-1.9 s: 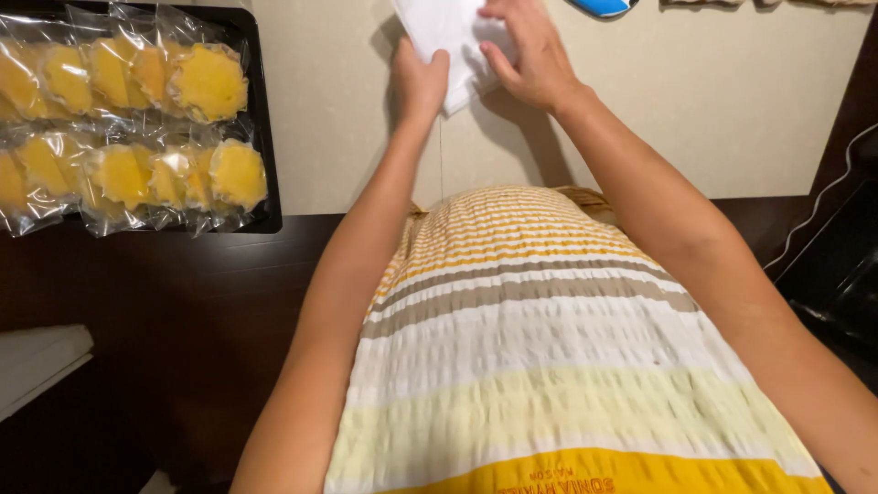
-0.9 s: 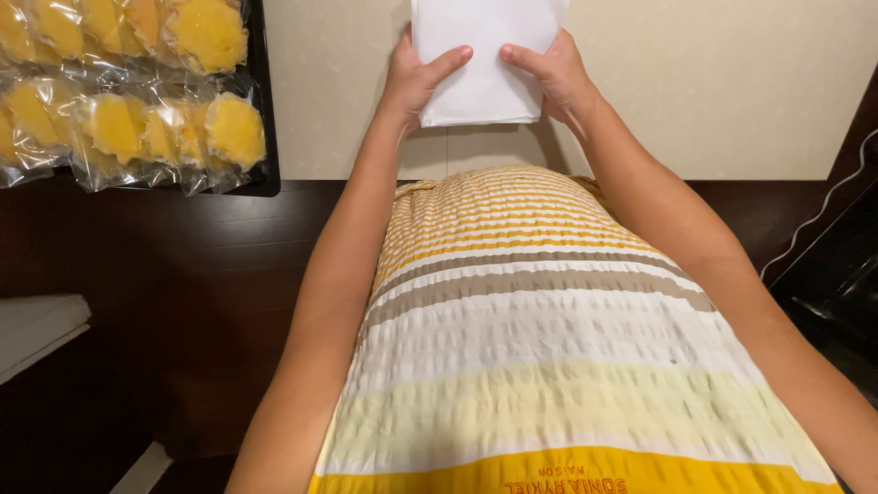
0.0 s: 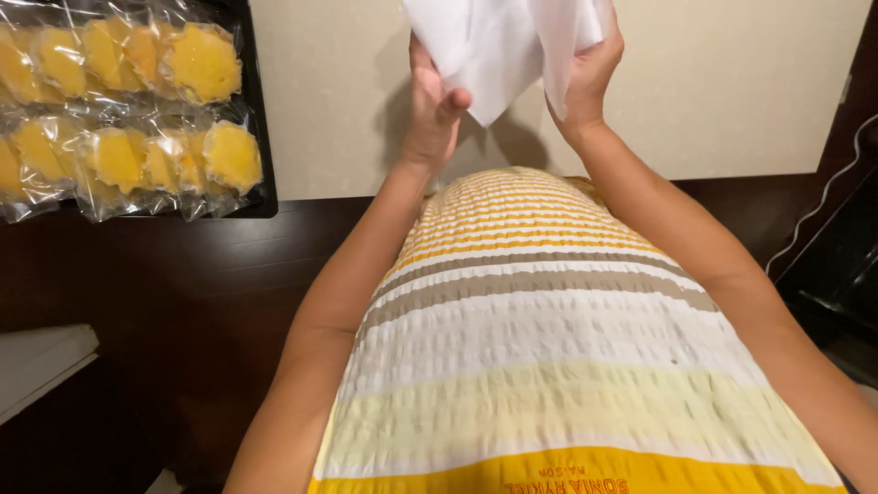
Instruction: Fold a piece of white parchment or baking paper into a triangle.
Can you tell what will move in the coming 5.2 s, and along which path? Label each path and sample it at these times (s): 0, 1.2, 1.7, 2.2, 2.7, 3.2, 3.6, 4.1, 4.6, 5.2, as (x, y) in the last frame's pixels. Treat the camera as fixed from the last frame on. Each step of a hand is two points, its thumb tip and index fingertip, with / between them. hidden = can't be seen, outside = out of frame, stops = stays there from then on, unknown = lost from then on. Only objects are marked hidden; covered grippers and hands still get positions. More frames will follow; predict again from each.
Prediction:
stack of white parchment sheets: (501, 44) outside outside outside outside outside outside outside outside outside
left hand: (463, 103)/(434, 9) outside outside outside outside outside outside outside outside outside

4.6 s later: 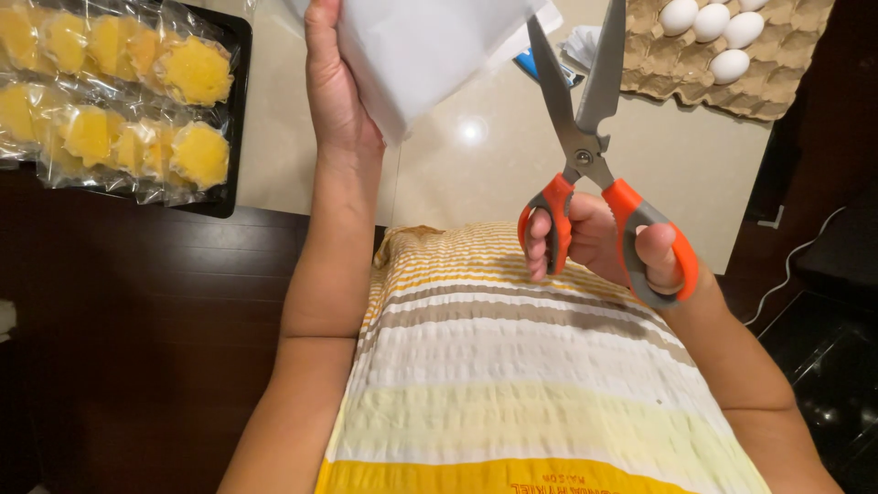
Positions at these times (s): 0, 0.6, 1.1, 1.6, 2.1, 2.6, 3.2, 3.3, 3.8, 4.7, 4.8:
stack of white parchment sheets: (428, 48) (473, 69) (470, 69) (499, 90) (504, 117) (464, 121) (493, 153) (477, 111) (478, 70) (464, 77) (456, 79)
orange and grey scissors: (586, 161) (598, 160) (585, 168) (583, 193) (594, 205) (666, 111) (588, 100) (624, 79) (573, 70) (562, 166) (562, 176)
left hand: (320, 3)/outside (382, 26)/outside (389, 38)/(385, 31) (444, 86)/(430, 65) (457, 128)/(445, 86) (429, 133)/(422, 103) (468, 183)/(458, 136) (377, 156)/(400, 81) (418, 53)/(465, 33) (352, 25)/(380, 14) (347, 33)/(383, 13)
right hand: (675, 233)/(538, 236) (702, 236)/(541, 234) (650, 238)/(571, 253) (656, 233)/(563, 232) (648, 217)/(550, 220) (625, 197)/(600, 137) (553, 154)/(570, 109) (556, 122)/(584, 91) (489, 85)/(531, 53) (695, 251)/(507, 247) (582, 235)/(509, 252)

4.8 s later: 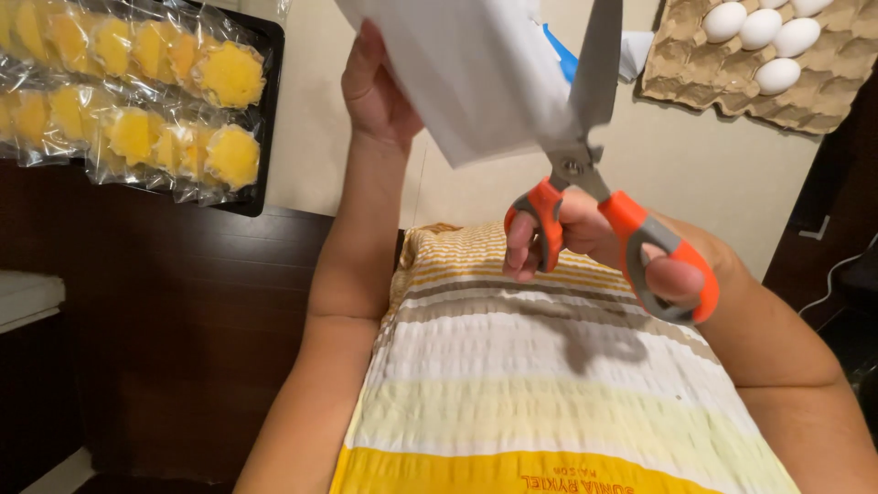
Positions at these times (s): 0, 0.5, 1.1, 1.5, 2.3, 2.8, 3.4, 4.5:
stack of white parchment sheets: (466, 69) (414, 106) (427, 136) (450, 133) (499, 165) (471, 125) (437, 140) (445, 139)
orange and grey scissors: (573, 167) (541, 239) (514, 256) (543, 249) (576, 217) (787, 69) (701, 78) (641, 87)
left hand: (356, 23)/(392, 2) (360, 46)/(378, 37) (380, 41)/(398, 61) (425, 75)/(442, 49) (459, 149)/(487, 79) (439, 127)/(433, 114) (411, 143)/(381, 123) (417, 133)/(397, 113)
right hand: (591, 228)/(518, 245) (574, 260)/(530, 262) (563, 271)/(550, 274) (615, 299)/(555, 275) (658, 276)/(598, 228) (807, 69)/(813, 65) (681, 85)/(686, 84) (478, 140)/(501, 108)

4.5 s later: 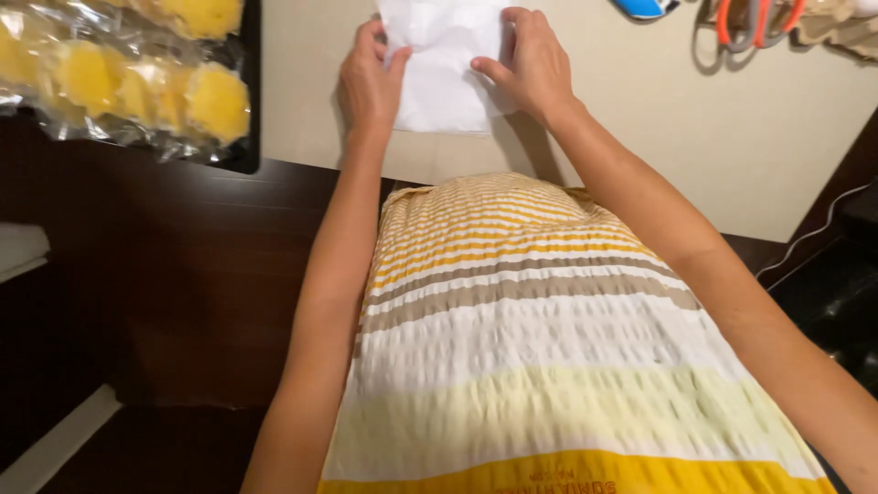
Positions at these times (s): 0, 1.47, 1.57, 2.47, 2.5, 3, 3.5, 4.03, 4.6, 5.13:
stack of white parchment sheets: (446, 62) (470, 38) stops
thin translucent parchment sheets: hidden hidden hidden (512, 81) (512, 84) (513, 83) (501, 80) (501, 78) (500, 81) (489, 95)
left hand: (403, 52)/(377, 26) (456, 77)/(465, 49) (463, 81)/(462, 44) (477, 76)/outside (474, 74)/outside (456, 48)/outside (456, 38)/outside (460, 38)/(431, 13) (468, 51)/(466, 44) (456, 62)/(449, 67)

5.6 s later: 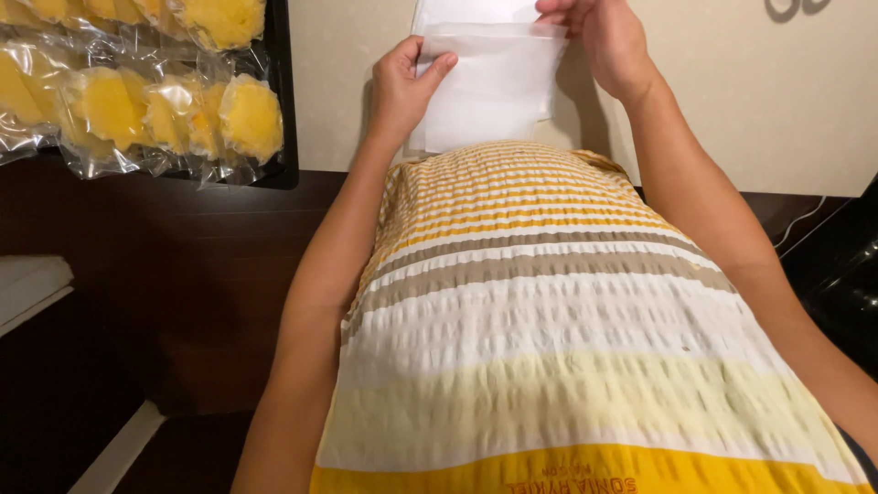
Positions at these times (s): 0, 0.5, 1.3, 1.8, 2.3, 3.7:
stack of white parchment sheets: (473, 14) (473, 14) (473, 14) (473, 14) (473, 14) (499, 63)
thin translucent parchment sheets: (491, 85) (488, 77) (485, 118) (472, 97) (471, 102) (482, 127)
left hand: (455, 56)/(445, 52) (445, 44)/(447, 56) (455, 111)/(455, 99) (454, 87)/(446, 75) (446, 92)/(394, 28) (480, 37)/(458, 5)
right hand: outside/(546, 9) (533, 46)/(539, 31) (494, 59)/(516, 22) (522, 56)/(506, 48) (488, 60)/(488, 45) (535, 26)/(535, 15)

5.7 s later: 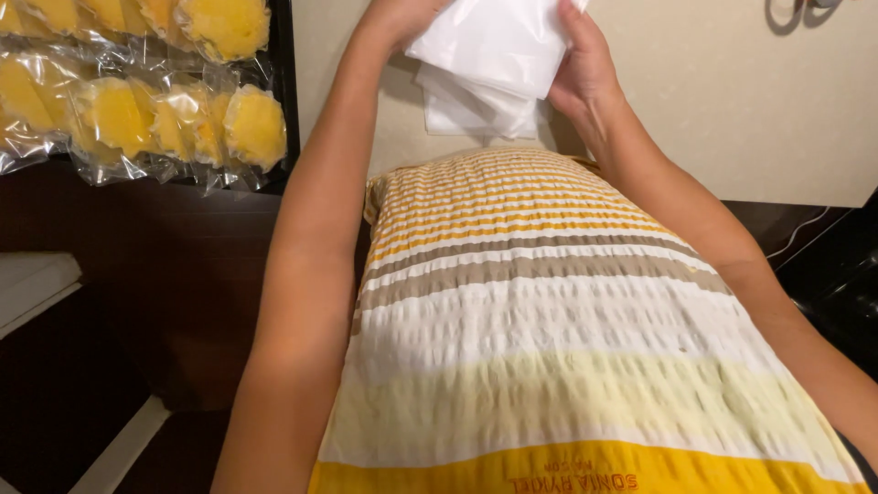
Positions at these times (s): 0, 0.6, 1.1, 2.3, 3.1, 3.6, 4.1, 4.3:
stack of white parchment sheets: (494, 41) (468, 48) (478, 47) (468, 52) (443, 73) (445, 85) (476, 56) (483, 51)
right hand: (566, 4)/outside outside/(532, 3) (527, 20)/outside (521, 25)/(522, 15) (518, 46)/(514, 42) (507, 51)/(498, 40) (497, 73)/(496, 72) (507, 53)/(503, 51)

